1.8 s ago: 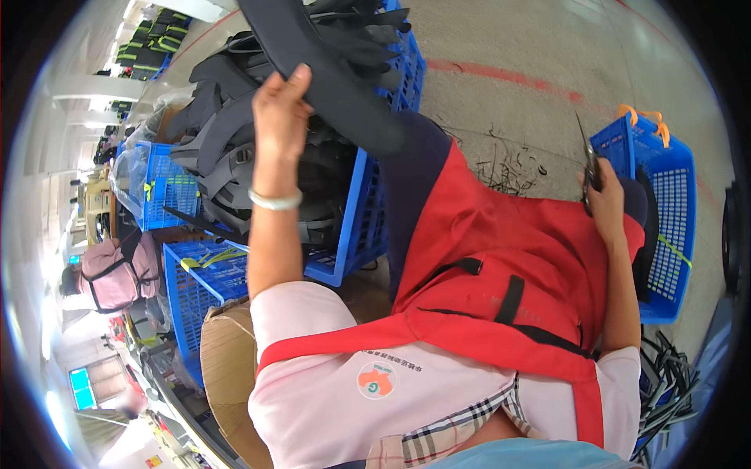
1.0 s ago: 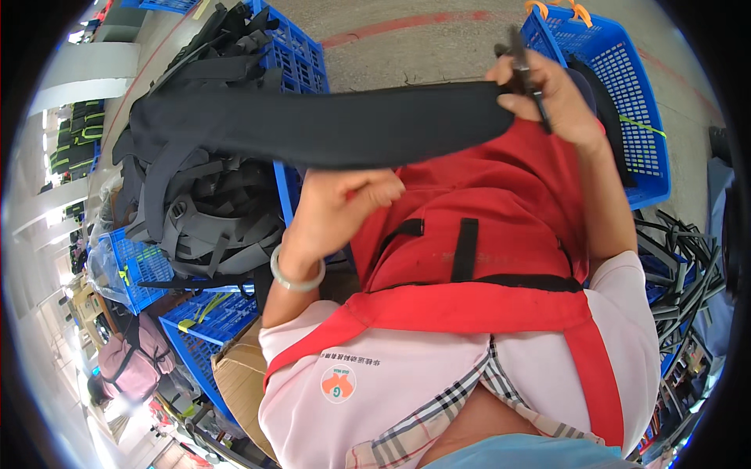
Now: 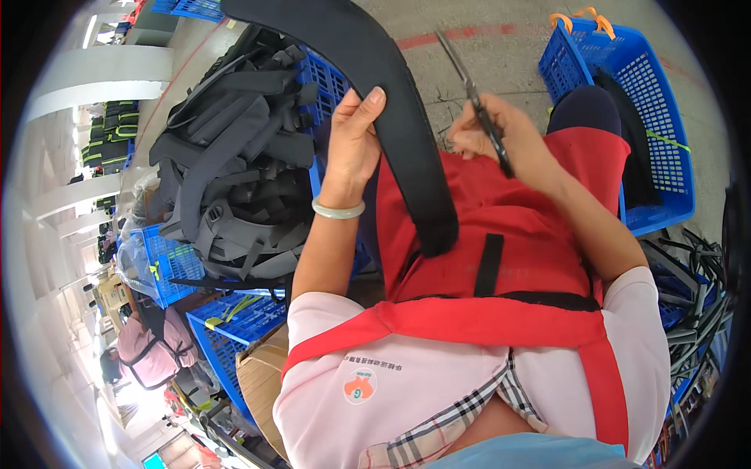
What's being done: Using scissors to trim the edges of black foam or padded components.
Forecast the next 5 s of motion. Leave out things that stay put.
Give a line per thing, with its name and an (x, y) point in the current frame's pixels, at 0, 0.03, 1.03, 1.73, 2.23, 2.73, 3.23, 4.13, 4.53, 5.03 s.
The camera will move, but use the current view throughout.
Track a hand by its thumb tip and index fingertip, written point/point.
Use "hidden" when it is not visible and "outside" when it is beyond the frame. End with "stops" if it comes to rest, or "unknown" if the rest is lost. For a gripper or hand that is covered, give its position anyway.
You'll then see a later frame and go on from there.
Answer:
black-handled scissors: (478, 106) (474, 106) (473, 109) (531, 84) (491, 111) (574, 87) (548, 119) (544, 129) (622, 106) (641, 184)
black padded shoulder strap: (381, 70) (385, 69) (369, 52) (436, 200) (439, 199) (412, 126) (387, 115) (365, 97) (580, 79) (623, 133)
left hand: (382, 92)/(388, 79) (382, 90)/(388, 77) (385, 53)/(378, 41) (435, 193)/(420, 180) (474, 120)/(475, 104) (473, 195)/(477, 187) (392, 119)/(389, 104) (401, 115)/(401, 104) (527, 129)/(531, 96) (507, 173)/(515, 163)
right hand: (465, 133)/(469, 123) (455, 141)/(459, 129) (459, 143)/(471, 118) (494, 102)/(504, 100) (471, 141)/(473, 125) (538, 94)/(530, 90) (511, 144)/(512, 131) (518, 142)/(526, 127) (592, 95)/(600, 103) (639, 165)/(639, 167)

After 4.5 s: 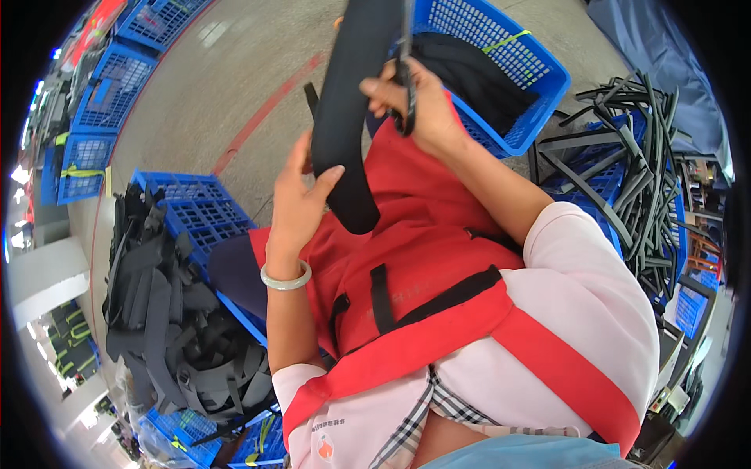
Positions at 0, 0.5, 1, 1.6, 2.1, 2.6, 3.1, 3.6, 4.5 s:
black-handled scissors: (404, 68) (503, 98) (447, 46) (380, 43) (369, 61) (296, 149) (314, 209) (293, 213) (298, 216)
black padded shoulder strap: (350, 82) (458, 71) hidden hidden hidden hidden hidden hidden hidden
black padded shoulder strap: (155, 340) (155, 340) (155, 340) (155, 340) (150, 331) (185, 272) (200, 254) (211, 252) (213, 256)
left hand: (336, 166)/(322, 135) (364, 202)/(365, 188) (300, 198)/(297, 188) (156, 315)/(167, 304) (153, 316)/(161, 306) (256, 256)/(254, 250) (213, 240)/(203, 223) (237, 238)/(221, 228) (237, 244)/(224, 228)
right hand: (368, 86)/(383, 84) (490, 85)/(491, 87) (429, 52)/(431, 52) (397, 53)/(395, 36) (385, 67)/(382, 50) (292, 183)/(289, 168) (324, 233)/(319, 208) (315, 254)/(297, 200) (312, 254)/(303, 207)

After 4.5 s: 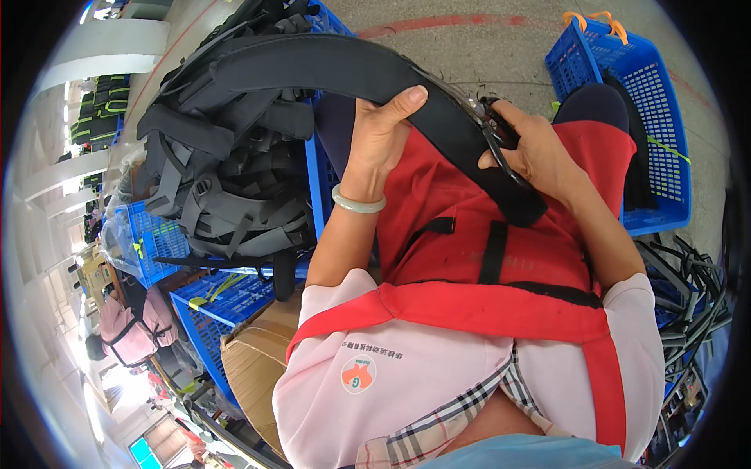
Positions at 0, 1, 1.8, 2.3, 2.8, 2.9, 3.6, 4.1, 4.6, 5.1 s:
black-handled scissors: (486, 123) (487, 112) (494, 101) (493, 89) (535, 37) (561, 27) (504, 81) (484, 126) (480, 123) (498, 124)
black padded shoulder strap: (399, 82) (394, 78) (399, 71) (395, 69) outside (382, 15) (429, 183) (414, 179) (419, 184) (425, 186)
left hand: (419, 94)/(412, 71) (425, 91)/(409, 73) (419, 82)/(400, 59) (439, 82)/(420, 59) (390, 5)/outside (431, 72)/(421, 47) (462, 101)/(466, 92) (414, 80)/(415, 71) (424, 88)/(421, 78) (443, 96)/(440, 79)
right hand: (476, 164)/(490, 120) (475, 172)/(494, 109) (488, 152)/(504, 104) (487, 140)/(505, 98) (499, 72)/(524, 66) (518, 46)/(534, 40) (476, 95)/(484, 89) (472, 179)/(493, 127) (472, 173)/(489, 138) (486, 166)/(503, 143)

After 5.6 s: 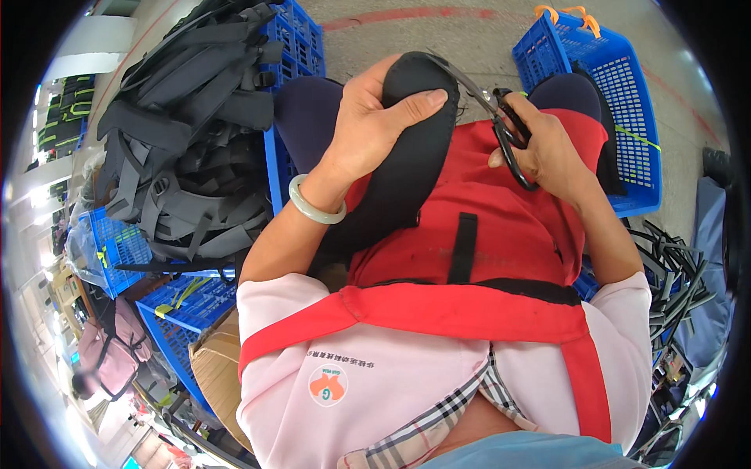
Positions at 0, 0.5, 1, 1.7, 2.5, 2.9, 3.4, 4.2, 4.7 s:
black-handled scissors: (494, 113) (516, 120) (537, 128) (554, 115) (559, 96) (532, 86) (524, 68) (481, 124) (468, 131)
black padded shoulder strap: (399, 188) (411, 189) (417, 199) (423, 205) (436, 189) (448, 139) (308, 117) (301, 58) (298, 60)
left hand: (443, 97)/(440, 81) (462, 116)/(461, 100) (481, 135)/(478, 124) (497, 156)/(505, 136) (509, 145)/(510, 129) (445, 162)/(456, 152) (493, 109)/(496, 90) (379, 89)/(366, 62) (395, 107)/(384, 78)
right hand: (485, 163)/(499, 114) (514, 168)/(531, 137) (540, 171)/(551, 137) (570, 161)/(584, 121) (562, 144)/(584, 100) (502, 94)/(499, 77) (491, 87)/(484, 85) (474, 177)/(486, 128) (466, 192)/(474, 138)

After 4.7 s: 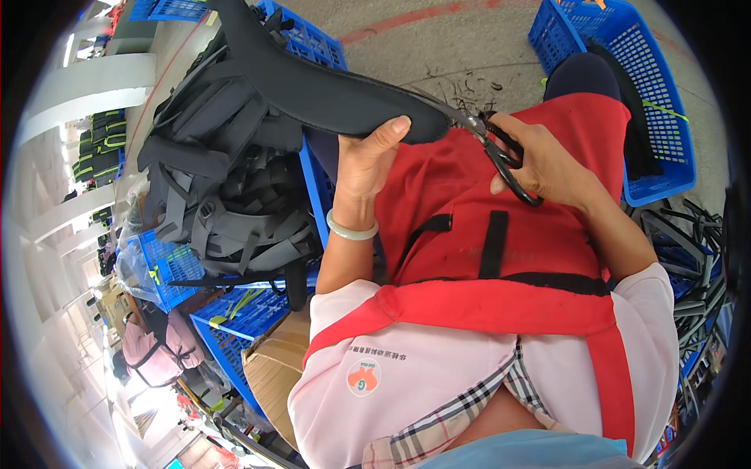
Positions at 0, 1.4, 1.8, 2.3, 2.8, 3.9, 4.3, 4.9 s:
black-handled scissors: (482, 131) (488, 139) (484, 139) (481, 136) (477, 137) (486, 117) (471, 116) (477, 118)
black padded shoulder strap: (307, 91) (322, 93) (324, 95) (341, 90) (346, 89) (394, 109) (402, 106) (412, 116)
left hand: (405, 121)/(390, 95) (416, 136)/(405, 116) (420, 140)/(411, 119) (410, 129)/(398, 105) (423, 133)/(408, 106) (395, 112)/(394, 92) (417, 117)/(411, 95) (413, 114)/(409, 99)
right hand: (487, 193)/(490, 138) (487, 190)/(506, 143) (486, 193)/(500, 146) (481, 188)/(493, 140) (477, 183)/(496, 150) (502, 165)/(498, 116) (485, 157)/(488, 115) (483, 148)/(488, 115)

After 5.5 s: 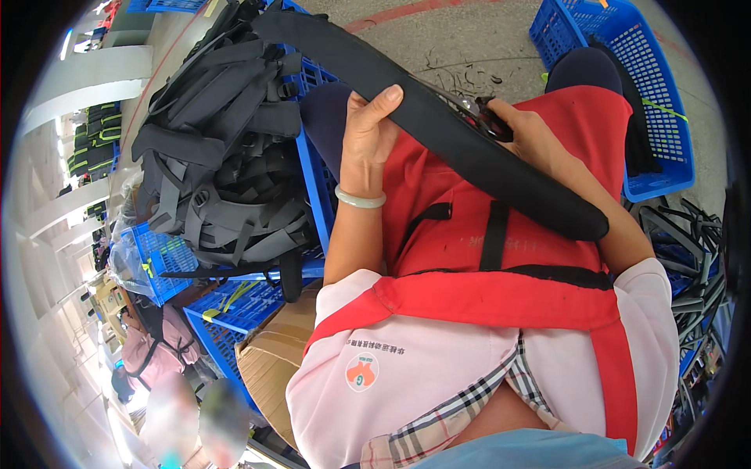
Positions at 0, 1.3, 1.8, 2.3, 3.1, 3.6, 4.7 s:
black-handled scissors: (479, 114) (489, 106) (494, 91) (497, 57) (491, 68) stops
black padded shoulder strap: (422, 115) (420, 95) (447, 83) (457, 53) (457, 64) (459, 65) (455, 71)
left hand: (399, 97)/(396, 76) (420, 90)/(411, 77) (438, 74)/(428, 62) (449, 37)/(442, 27) (454, 49)/(451, 40) stops
right hand: (483, 143)/(487, 116) (500, 143)/(503, 104) (502, 125)/(508, 90) (504, 88)/(508, 53) (488, 101)/(496, 72) (488, 102)/(493, 73) (485, 106)/(488, 77)

